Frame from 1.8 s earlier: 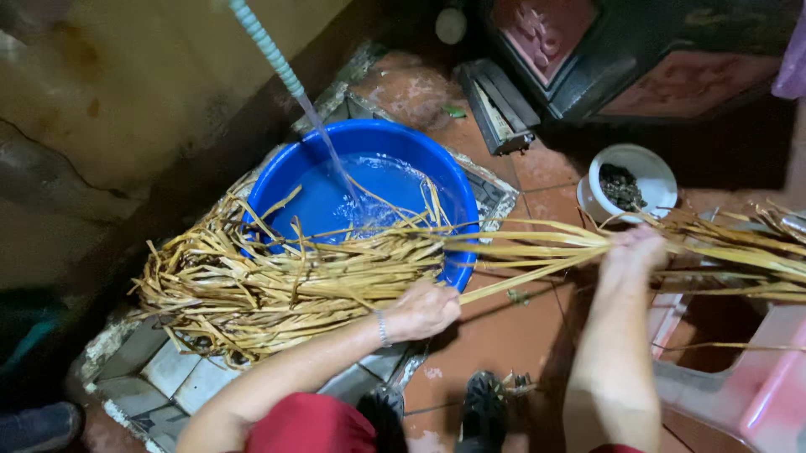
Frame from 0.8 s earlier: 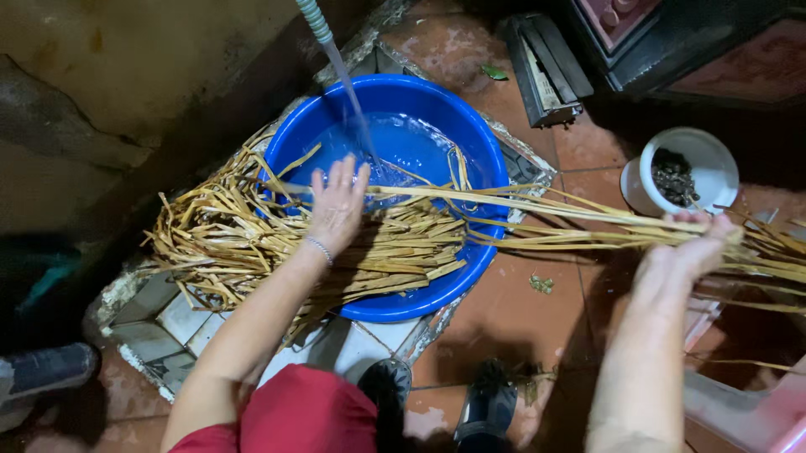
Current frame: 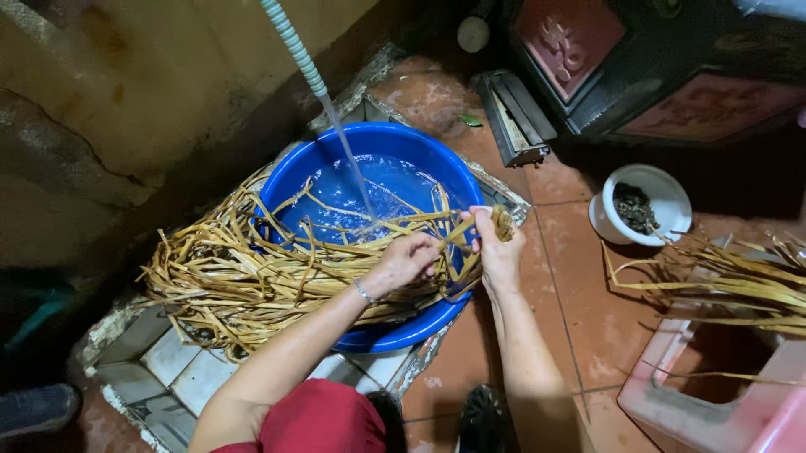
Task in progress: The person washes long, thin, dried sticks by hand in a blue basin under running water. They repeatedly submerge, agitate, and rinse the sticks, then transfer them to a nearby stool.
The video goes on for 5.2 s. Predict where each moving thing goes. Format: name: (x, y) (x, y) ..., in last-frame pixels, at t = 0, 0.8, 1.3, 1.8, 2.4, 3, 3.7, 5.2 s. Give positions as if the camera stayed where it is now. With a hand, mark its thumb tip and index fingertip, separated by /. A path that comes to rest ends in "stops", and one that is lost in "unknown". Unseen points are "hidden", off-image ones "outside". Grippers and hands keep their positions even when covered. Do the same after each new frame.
thick bunch of dried stalks: (463, 245) (487, 255) (543, 266) (577, 247) (478, 253) (474, 243) (451, 242) (453, 242)
left hand: (438, 247)/(441, 250) (474, 270)/(468, 271) (453, 304)/(447, 304) (353, 244)/(365, 212) (370, 272)/(370, 268) (368, 266)/(368, 260) (385, 242)/(378, 235) (455, 255)/(448, 258)
right hand: (479, 210)/(470, 208) (528, 220)/(523, 223) (668, 251)/(663, 249) (716, 238)/(700, 227) (508, 225)/(511, 224) (490, 231)/(491, 231) (444, 237)/(437, 239) (478, 227)/(474, 227)

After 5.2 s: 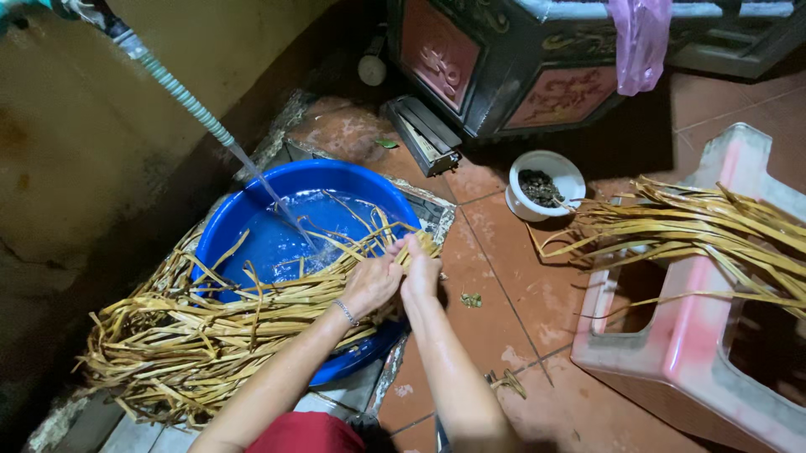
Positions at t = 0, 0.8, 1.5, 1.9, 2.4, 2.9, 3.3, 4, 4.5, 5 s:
thick bunch of dried stalks: (393, 255) (479, 254) (457, 240) (393, 268) (399, 261) (421, 262) (450, 263) (487, 256) (456, 241) (387, 270)
left hand: (396, 267)/(391, 272) (372, 314)/(366, 317) (331, 306)/(330, 304) (363, 255)/(365, 258) (400, 253)/(400, 266) (405, 282)/(401, 290) (410, 305)/(405, 306) (343, 305)/(338, 306) (344, 327)/(345, 324) (366, 257)/(370, 249)
right hand: (413, 237)/(410, 237) (579, 222)/(577, 224) (522, 198)/(517, 193) (391, 241)/(393, 234) (411, 233)/(406, 234) (462, 225)/(459, 227) (526, 226)/(522, 227) (611, 230)/(606, 229) (511, 203)/(509, 201) (386, 236)/(382, 231)

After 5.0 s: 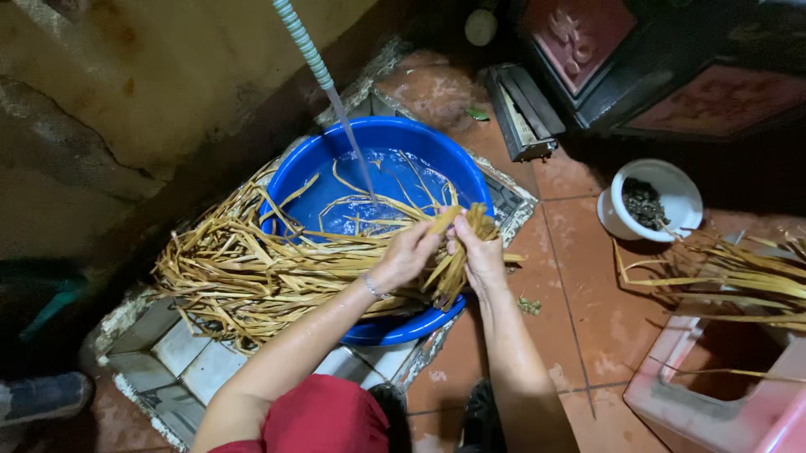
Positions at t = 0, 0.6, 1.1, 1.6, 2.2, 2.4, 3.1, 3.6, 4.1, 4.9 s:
thick bunch of dried stalks: (451, 252) (461, 232) (479, 251) (503, 259) (553, 261) (565, 264) (445, 159) (376, 212) (391, 235) (529, 166)
left hand: (432, 233)/(436, 225) (470, 236)/(466, 243) (469, 269)/(457, 269) (463, 298)/(455, 291) (416, 306)/(407, 306) (394, 308)/(387, 306) (374, 235)/(359, 192) (330, 267)/(325, 250) (331, 266)/(326, 264) (455, 253)/(462, 236)
right hand: (459, 217)/(456, 210) (488, 214)/(482, 214) (529, 220)/(526, 222) (591, 241)/(593, 244) (690, 263)/(681, 260) (711, 268)/(701, 265) (478, 131)/(480, 124) (383, 252)/(372, 232) (399, 246)/(400, 239) (623, 83)/(607, 91)

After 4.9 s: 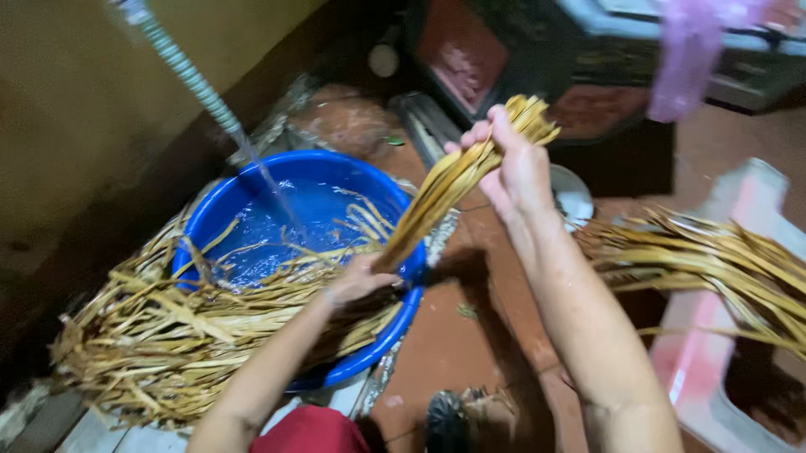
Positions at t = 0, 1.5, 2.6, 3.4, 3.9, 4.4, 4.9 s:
thick bunch of dried stalks: (441, 189) (749, 290) hidden hidden hidden hidden hidden
single long dried stalk: hidden hidden (456, 295) (426, 304) (474, 283) (429, 291) (319, 312)
left hand: (392, 279)/(397, 261) (363, 261)/(383, 237) (161, 379)/(162, 345) (237, 369)/(234, 352) (348, 286)/(361, 280) (244, 297)/(253, 297) (131, 348)/(122, 347)
right hand: (497, 111)/(487, 119) (703, 312)/(710, 269) (505, 277)/(498, 263) (477, 278)/(478, 275) (403, 303)/(401, 299) (454, 291)/(446, 279) (430, 302)/(433, 296)

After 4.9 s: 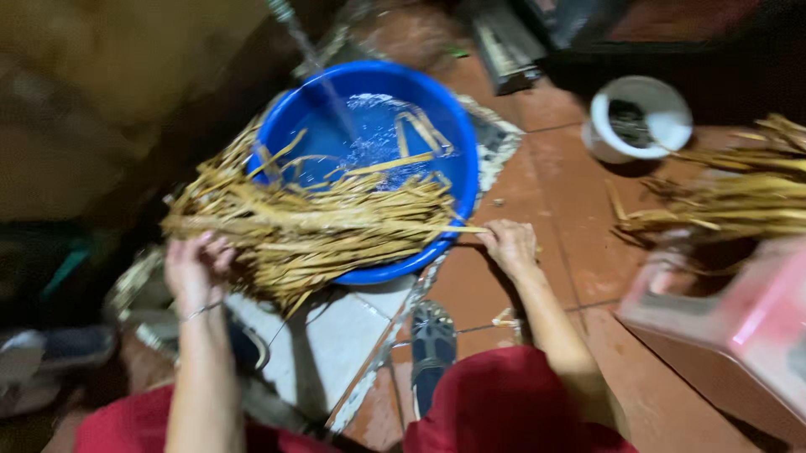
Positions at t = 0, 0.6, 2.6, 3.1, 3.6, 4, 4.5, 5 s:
single long dried stalk: (365, 230) (359, 188) hidden hidden hidden hidden hidden hidden
thin bunch of dried stalks: hidden hidden (372, 169) (382, 184) (361, 158) (367, 146) (370, 117) (357, 119)
left hand: (200, 237)/(193, 236) (310, 158)/(311, 151) unknown
right hand: (479, 236)/(483, 230) (426, 230)/(422, 214) (427, 178)/(417, 167) (427, 190)/(422, 181) (410, 149)/(403, 142) (385, 138)/(394, 102) (385, 56)/(373, 73) (345, 75)/(338, 89)

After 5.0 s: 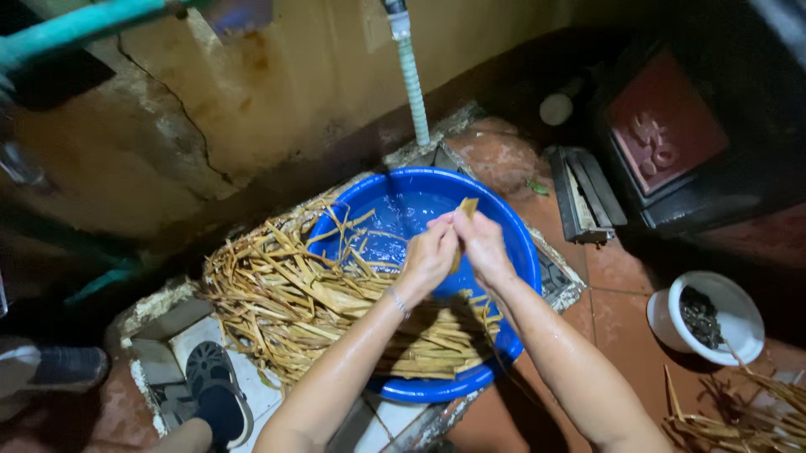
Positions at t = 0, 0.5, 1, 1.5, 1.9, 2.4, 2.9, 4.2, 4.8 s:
thin bunch of dried stalks: (456, 245) (499, 273) (530, 303) (544, 289) (507, 296) (502, 297) (560, 310) (487, 306) (443, 254)
left hand: (454, 229)/(456, 237) (487, 303)/(480, 308) (460, 369)/(455, 372) (395, 350)/(396, 340) (506, 268)/(509, 266) (491, 275)/(486, 285) (445, 351)/(441, 356) (380, 323)/(387, 309) (433, 241)/(440, 241)
right hand: (462, 208)/(449, 215) (552, 214)/(553, 223) (646, 252)/(643, 253) (655, 221)/(657, 236) (553, 199)/(543, 222) (537, 194)/(538, 212) (657, 232)/(653, 237) (476, 269)/(473, 266) (445, 240)/(448, 228)

